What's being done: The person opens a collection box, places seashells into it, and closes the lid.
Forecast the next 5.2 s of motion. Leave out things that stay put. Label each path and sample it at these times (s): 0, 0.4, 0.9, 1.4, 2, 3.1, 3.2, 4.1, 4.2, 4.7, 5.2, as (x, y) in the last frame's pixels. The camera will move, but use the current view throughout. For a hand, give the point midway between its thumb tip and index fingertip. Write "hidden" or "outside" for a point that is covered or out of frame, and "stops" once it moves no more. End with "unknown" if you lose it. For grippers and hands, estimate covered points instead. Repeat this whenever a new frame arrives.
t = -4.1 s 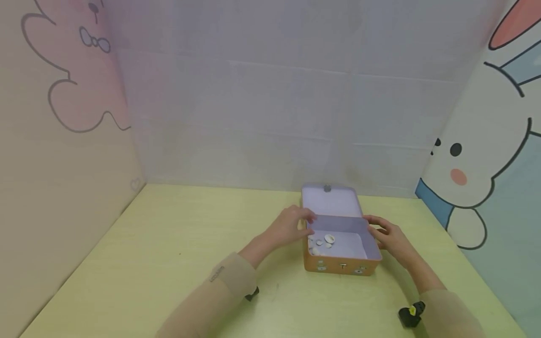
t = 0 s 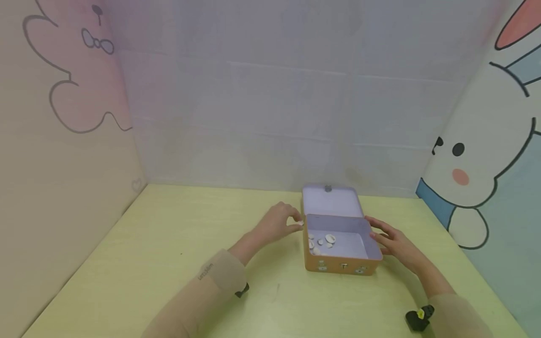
small white seashell: (300, 223) (313, 230) (322, 237) stops
left hand: (301, 225) (313, 232) (321, 235) (312, 225) (306, 224) (312, 232) (312, 232) unknown

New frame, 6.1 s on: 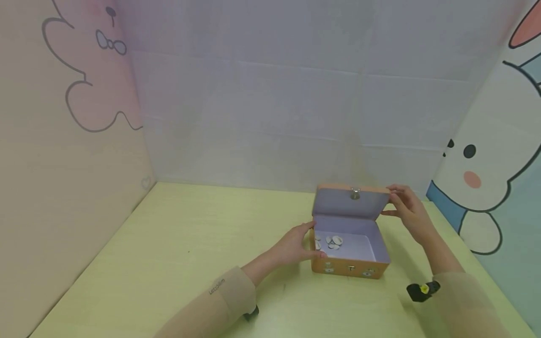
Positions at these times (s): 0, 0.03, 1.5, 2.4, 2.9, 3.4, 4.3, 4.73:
left hand: (319, 237) (319, 237) (319, 217) (323, 221) (322, 222) (323, 224) (324, 239) (320, 243)
right hand: (386, 193) (386, 194) (392, 224) (376, 229) (364, 228) (361, 231) (357, 246) (354, 249)

